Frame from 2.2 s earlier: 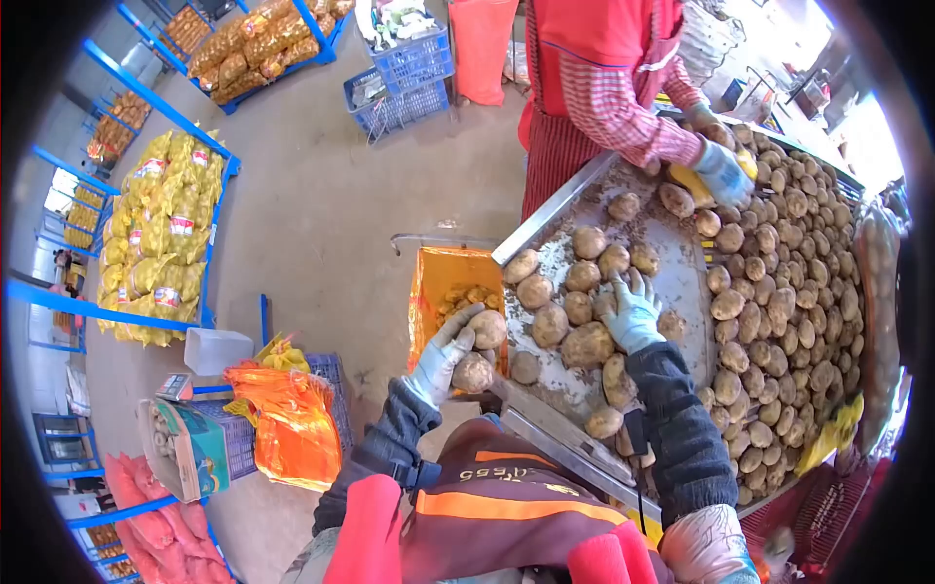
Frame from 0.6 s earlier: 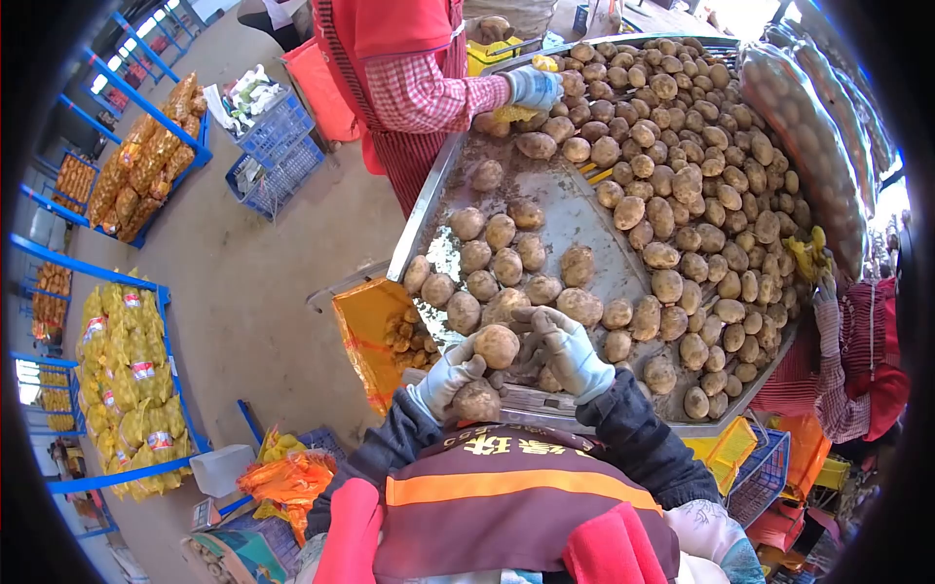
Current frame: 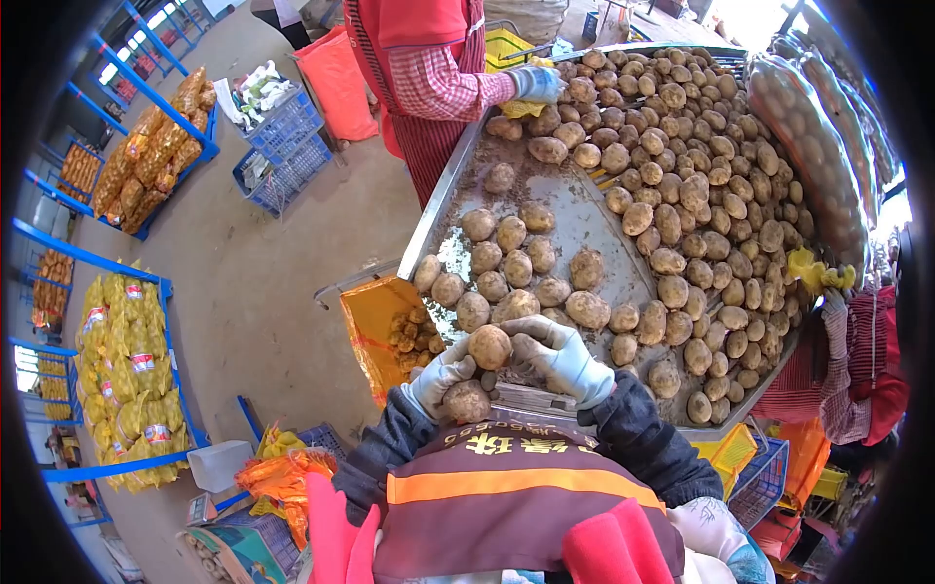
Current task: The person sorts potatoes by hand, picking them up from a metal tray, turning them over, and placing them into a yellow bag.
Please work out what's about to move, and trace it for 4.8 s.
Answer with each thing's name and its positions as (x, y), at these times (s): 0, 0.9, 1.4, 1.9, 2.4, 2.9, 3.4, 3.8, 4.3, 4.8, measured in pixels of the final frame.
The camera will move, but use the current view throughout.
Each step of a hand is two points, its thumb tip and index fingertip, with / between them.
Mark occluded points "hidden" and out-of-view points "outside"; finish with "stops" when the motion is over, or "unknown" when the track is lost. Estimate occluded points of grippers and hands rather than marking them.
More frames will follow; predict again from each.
small round potato: (489, 347) (498, 338) (502, 332) (531, 333) (529, 341) (570, 351) (572, 336) (606, 333) (608, 338) (612, 347)
round dirty brown potato: (466, 403) (478, 397) (502, 386) (508, 382) (513, 400) (540, 395) (545, 374) (536, 346) (534, 333) (536, 334)
left hand: (466, 361)/(496, 341) (484, 350)/(504, 333) (513, 335)/(502, 318) (514, 320)/(527, 318) (540, 346)/(525, 329) (561, 342)/(565, 336) (572, 326)/(563, 317) (533, 284)/(559, 303) (508, 288)/(551, 305) (505, 299)/(556, 314)
right hand: (515, 338)/(503, 331) (521, 337)/(508, 323) (519, 361)/(508, 314) (531, 361)/(534, 312) (536, 369)/(540, 328) (566, 370)/(573, 333) (595, 319)/(580, 313) (622, 317)/(593, 317) (627, 309)/(587, 319) (635, 317)/(589, 328)

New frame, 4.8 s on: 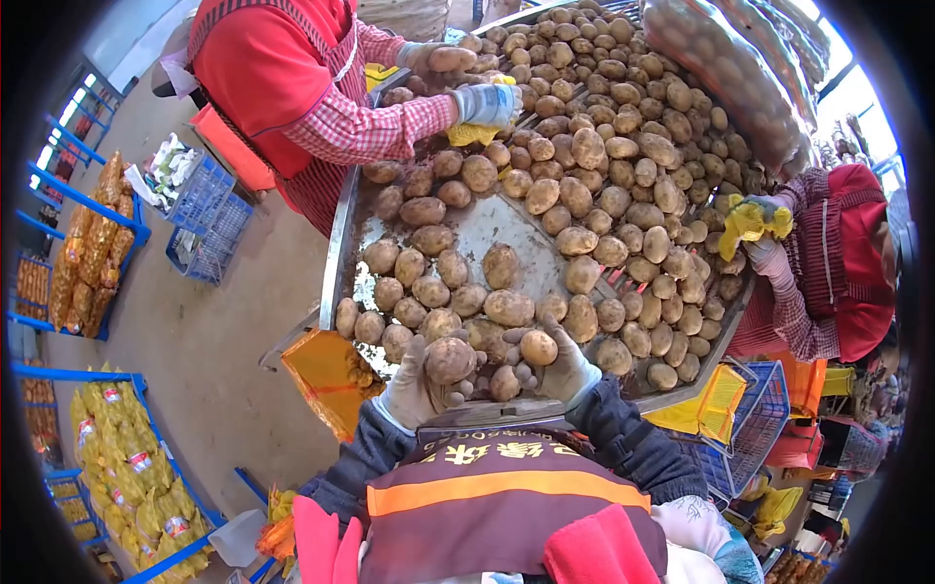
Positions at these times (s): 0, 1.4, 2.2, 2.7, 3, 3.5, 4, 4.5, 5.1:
round dirty brown potato: (449, 359) (551, 362) (475, 366) (495, 369) (675, 388) hidden hidden hidden hidden
left hand: (408, 334)/(465, 333) (562, 398)/(553, 316) (491, 392)/(470, 336) (499, 395)/(491, 341) (522, 370)/(500, 318) (446, 339)/(419, 313) (416, 388)/(391, 371) (433, 400)/(398, 374) (367, 394)/(361, 389)
right hand: (555, 310)/(508, 335) (603, 369)/(614, 338) (460, 393)/(471, 331) (489, 363)/(487, 336) (699, 376)/(675, 376) (628, 380)/(636, 365) (516, 410)/(490, 390) (493, 383)/(478, 343) (454, 290)/(441, 270)

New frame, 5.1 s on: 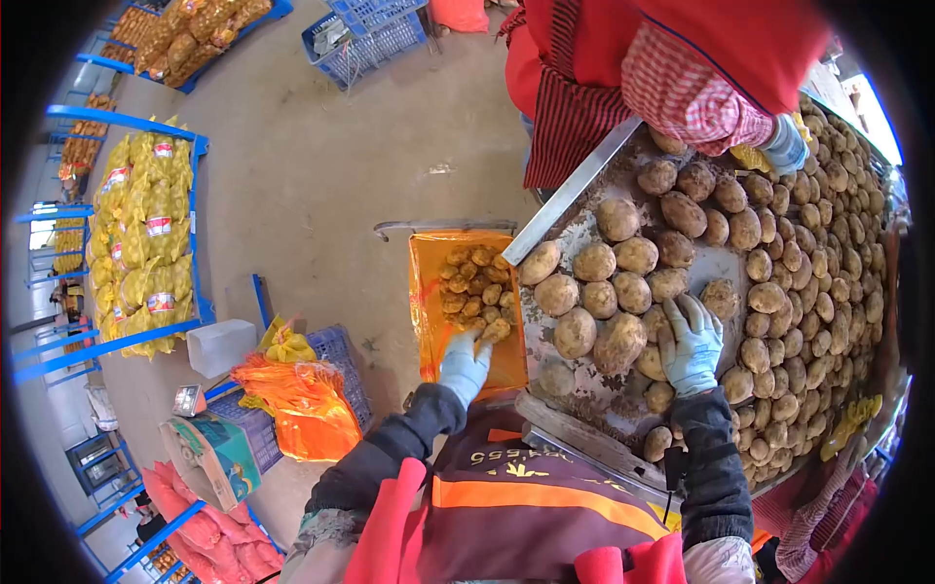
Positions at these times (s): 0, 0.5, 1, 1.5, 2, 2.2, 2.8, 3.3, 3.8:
round brown potato: hidden hidden hidden hidden hidden (487, 285) (511, 358) (609, 417) (634, 440)
left hand: (488, 343)/(481, 331) (496, 300)/(491, 277) (477, 302)/(472, 291) (474, 295)/(464, 278) (486, 307)/(476, 287) (511, 304)/(498, 285) (536, 392)/(523, 326) (607, 432)/(625, 387) (638, 468)/(647, 406)
right hand: (668, 330)/(672, 302) (672, 320)/(677, 297) (678, 323)/(685, 305) (682, 325)/(689, 306) (684, 322)/(692, 306) (679, 315)/(686, 301) (685, 317)/(691, 304) (630, 412)/(640, 382) (663, 436)/(660, 426)

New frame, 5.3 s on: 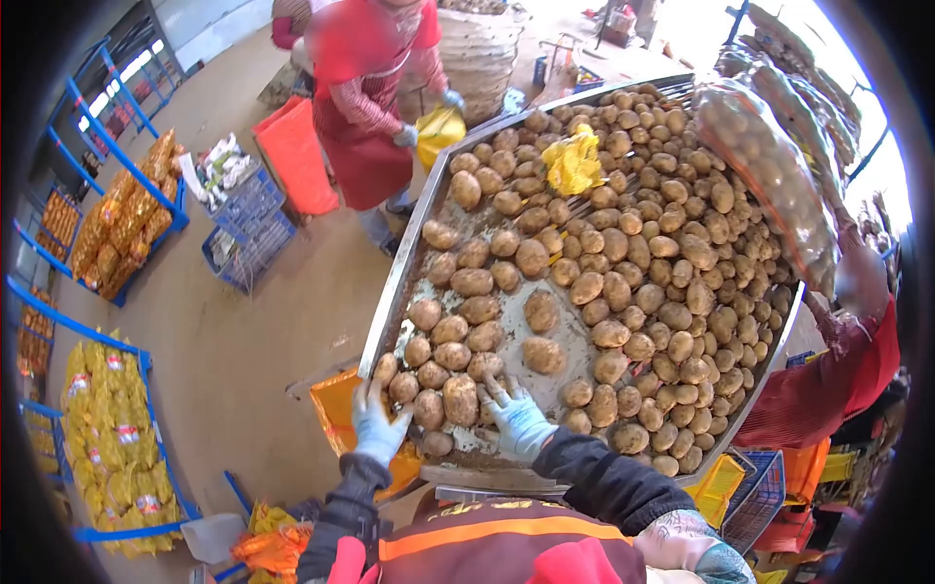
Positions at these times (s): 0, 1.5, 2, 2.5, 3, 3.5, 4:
pale oval potato: hidden hidden hidden (421, 319) (421, 319) (428, 310) (455, 378)
left hand: (409, 411)/(377, 379) (474, 410)/(472, 365) (479, 415)/(468, 371) (477, 445)/(460, 395) (455, 381)/(430, 347) (452, 329)/(421, 300) (483, 405)/(447, 352)
right hand: (481, 432)/(482, 388) (490, 360)/(485, 334) (513, 438)/(507, 394) (517, 304)/(526, 264) (496, 379)/(484, 351) (491, 423)/(485, 391) (469, 408)/(466, 361)

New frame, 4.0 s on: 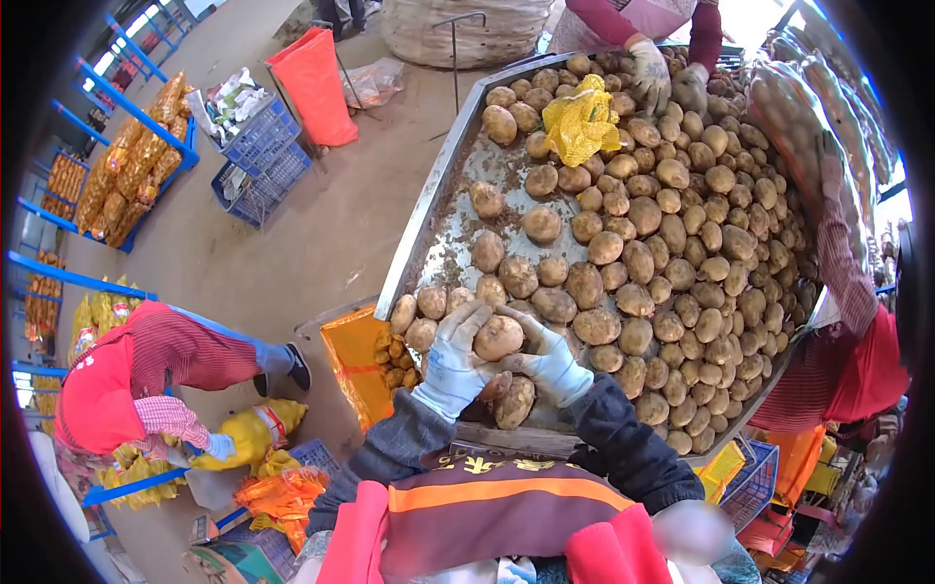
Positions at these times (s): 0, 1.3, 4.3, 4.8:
pale oval potato: (498, 337) (518, 369) hidden hidden
left hand: (515, 363)/(481, 301) (511, 380)/(511, 334) unknown
right hand: (499, 366)/(498, 311) (550, 325)/(552, 311) unknown

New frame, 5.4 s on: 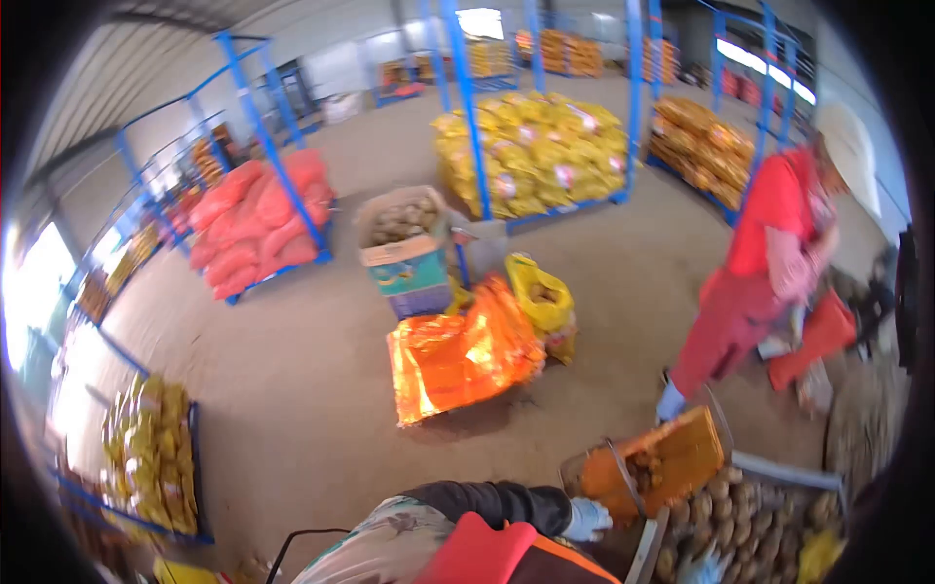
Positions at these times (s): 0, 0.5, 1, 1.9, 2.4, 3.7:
left hand: (598, 538)/(602, 529) (636, 582)/(649, 579) (690, 541)/(720, 520) (681, 551)/(714, 525) (683, 552)/(719, 525) (748, 503)/(742, 531)
right hand: (690, 550)/(720, 530) (673, 568)/(710, 552) (688, 556)/(712, 542) (771, 510)/(775, 509) (773, 576)/(775, 577) (736, 566)/(756, 560)

